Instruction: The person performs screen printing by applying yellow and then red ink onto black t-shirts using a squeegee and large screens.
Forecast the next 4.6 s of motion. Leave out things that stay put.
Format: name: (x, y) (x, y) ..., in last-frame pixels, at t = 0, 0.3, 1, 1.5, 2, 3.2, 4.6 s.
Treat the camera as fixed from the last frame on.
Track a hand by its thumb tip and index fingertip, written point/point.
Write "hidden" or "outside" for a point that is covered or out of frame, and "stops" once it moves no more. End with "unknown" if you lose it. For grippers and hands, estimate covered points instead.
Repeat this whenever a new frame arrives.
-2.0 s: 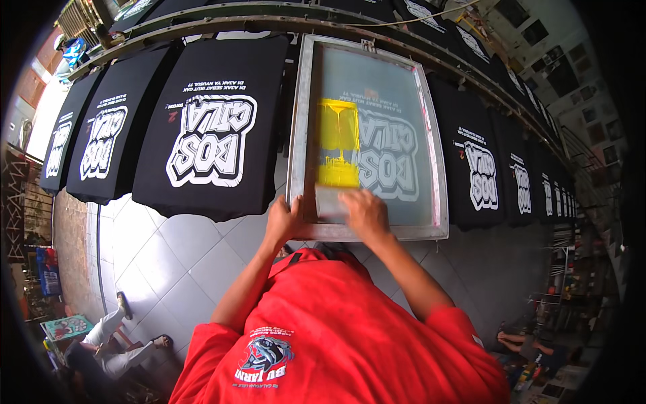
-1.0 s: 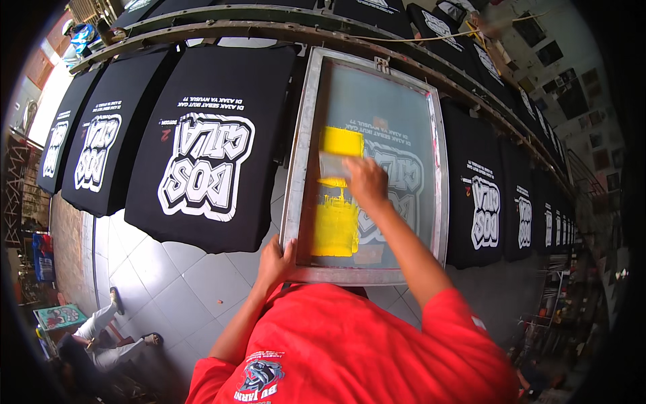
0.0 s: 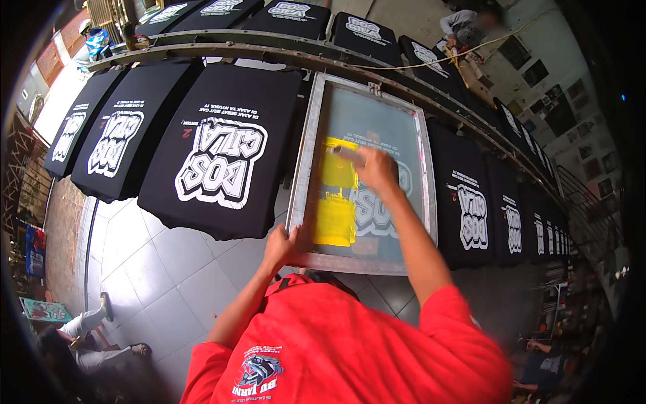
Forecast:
aluminium screen printing frame with yellow ink: (364, 169) (370, 171) (373, 180) (319, 169) (199, 151) (215, 143) (214, 138)
metal-handled squeegee: (349, 155) (331, 240) (311, 243) (233, 248) (138, 219) (180, 219) (181, 203)
left hand: (297, 227)/(286, 236) (297, 223)/(287, 232) (283, 220)/(282, 227) (195, 217)/(200, 225) (116, 193)/(118, 204) (145, 191)/(147, 198) (157, 193)/(157, 200)
right hand: (358, 165)/(359, 157) (338, 253)/(338, 241) (432, 244)/(429, 252) (393, 254)/(396, 256) (260, 230)/(266, 241) (297, 228)/(301, 237) (172, 206)/(170, 197)

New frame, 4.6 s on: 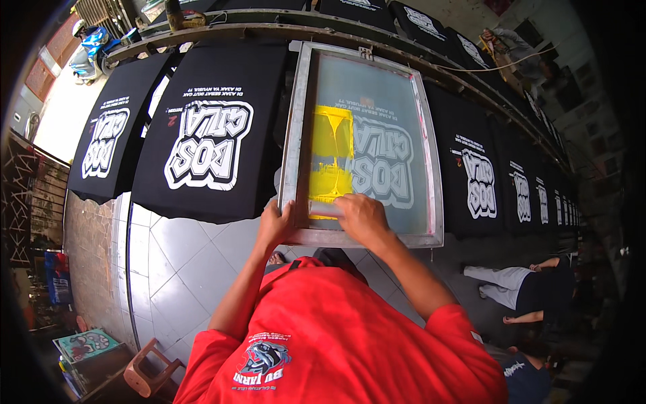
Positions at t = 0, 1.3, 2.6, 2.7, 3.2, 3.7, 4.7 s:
aluminium screen printing frame with yellow ink: (362, 138) (356, 133) (365, 143) (365, 143) (324, 141) (182, 142) (195, 131)
metal-handled squeegee: (329, 209) (333, 166) (326, 222) (326, 222) (273, 230) (143, 220) (170, 208)
left hand: (290, 201)/(283, 209) (290, 208)/(281, 220) (285, 198)/(281, 210) (284, 198)/(281, 210) (221, 201)/(225, 212) (114, 197)/(116, 208) (132, 184)/(137, 192)
right hand: (345, 216)/(340, 207) (343, 169)/(338, 159) (438, 215)/(451, 216) (435, 212)/(434, 222) (427, 224)/(420, 232) (263, 214)/(267, 228) (287, 201)/(291, 214)

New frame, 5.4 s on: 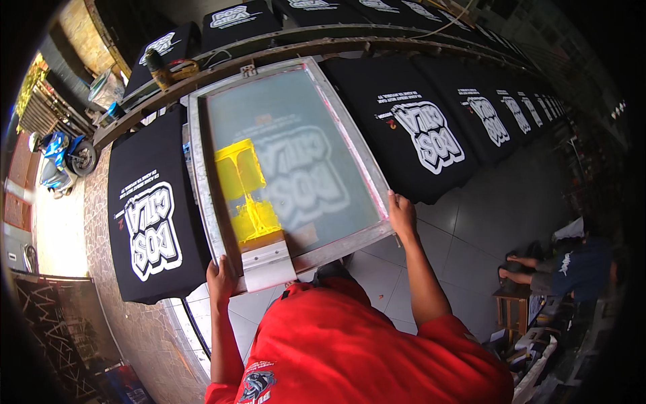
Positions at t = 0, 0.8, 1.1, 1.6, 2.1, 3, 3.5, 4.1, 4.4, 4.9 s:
aluminium screen printing frame with yellow ink: (282, 168) (275, 165) (272, 166) (268, 167) (275, 168) (274, 161) (269, 167) (267, 162) stops
metal-handled squeegee: (266, 262) (247, 281) (247, 284) (247, 285) (247, 285) (278, 250) (259, 204) (241, 146) stops
left hand: (222, 257)/(228, 261) (200, 274)/(205, 285) (199, 277)/(205, 286) (198, 280)/(205, 291) (199, 278)/(206, 286) (233, 248)/(239, 255) (236, 246)/(241, 252) (236, 247)/(240, 258) (237, 252)/(241, 262) (237, 251)/(239, 263)
right hand: (390, 191)/(391, 204) (368, 214)/(378, 218) (367, 218)/(375, 216) (367, 223)/(373, 218) (369, 220)/(374, 213) (285, 278)/(270, 258) (261, 212)/(253, 206) (242, 158)/(235, 147) (247, 160)/(240, 153) (247, 156)/(241, 150)

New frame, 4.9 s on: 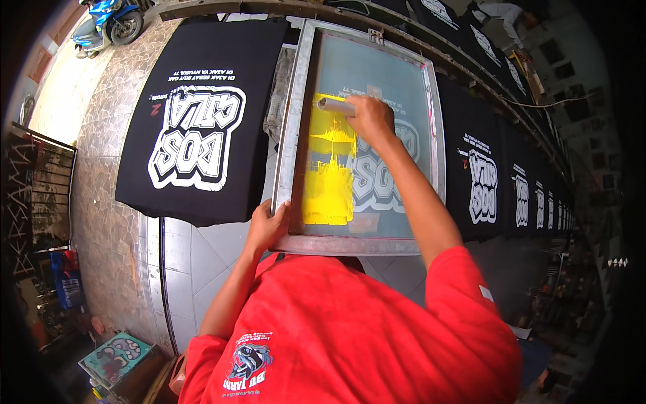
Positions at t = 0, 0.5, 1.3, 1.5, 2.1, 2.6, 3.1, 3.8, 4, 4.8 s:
aluminium screen printing frame with yellow ink: (363, 131) (363, 132) (370, 140) (369, 142) (344, 145) (191, 137) (181, 132) (183, 119) stops
metal-handled squeegee: (338, 106) (336, 96) (324, 224) (322, 226) (282, 240) (144, 221) (141, 207) (154, 206) stops
left hand: (286, 203)/(278, 215) (286, 203)/(279, 212) (283, 194)/(280, 205) (279, 195)/(278, 205) (232, 209)/(235, 215) (111, 193)/(115, 198) (111, 179)/(112, 191) (120, 179)/(121, 191) (120, 180)/(122, 190) (125, 177)/(125, 192)
right hand: (353, 118)/(350, 109) (350, 108)/(347, 99) (330, 254)/(349, 225) (432, 223)/(448, 220) (436, 239)/(426, 245) (282, 229)/(280, 239) (263, 218)/(264, 228) (280, 214)/(283, 222) (286, 213)/(289, 221) (252, 209)/(272, 206)

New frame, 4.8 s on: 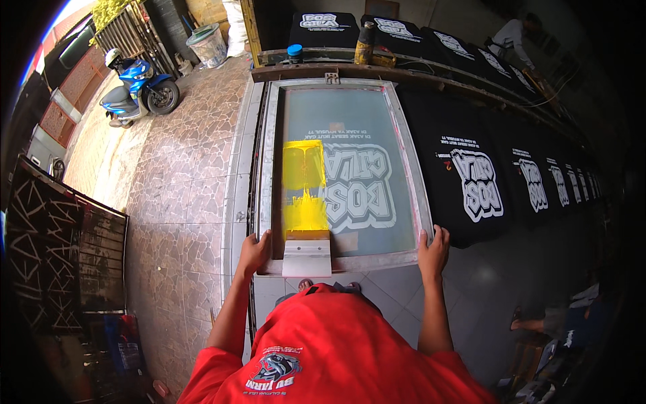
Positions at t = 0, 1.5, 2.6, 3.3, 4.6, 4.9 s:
aluminium screen printing frame with yellow ink: (341, 170) (331, 166) (336, 164) (332, 165) (348, 173) (372, 184)
metal-handled squeegee: (307, 255) (316, 240) (310, 149) (309, 140) (296, 250) (330, 280)
left hand: (269, 231)/(266, 247) (277, 231)/(273, 244) (279, 235)/(274, 247) (279, 234)/(276, 246) (261, 230)/(257, 247) (292, 257)/(289, 269)
right hand: (421, 232)/(432, 228) (317, 237)/(313, 228) (316, 153)/(311, 149) (314, 145)/(310, 138) (434, 223)/(431, 232) (466, 253)/(459, 263)

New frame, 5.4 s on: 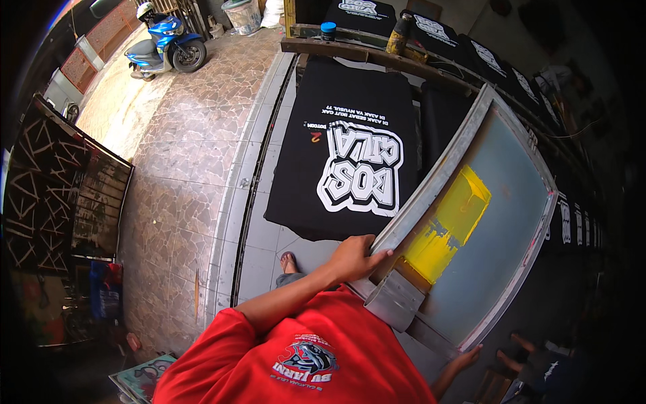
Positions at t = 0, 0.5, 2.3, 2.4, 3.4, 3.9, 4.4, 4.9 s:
aluminium screen printing frame with yellow ink: (472, 224) (484, 295) (419, 389) (417, 393) (532, 340) (561, 315) (581, 293) (587, 299)
metal-handled squeegee: (398, 296) (398, 331) (353, 365) (352, 369) (498, 329) (540, 311) (567, 288) (577, 288)
left hand: (390, 252)/(372, 251) (417, 278)/(400, 269) (399, 355)/(389, 336) (401, 356)/(392, 337) (524, 304)/(512, 302) (557, 290)/(548, 289) (578, 271)/(572, 269) (586, 276)/(581, 274)
right hand: (482, 344)/(476, 343) (429, 400)/(424, 395) outside outside (480, 403)/(468, 400) (528, 370)/(519, 369) (560, 339)/(552, 339) (569, 336)/(563, 336)

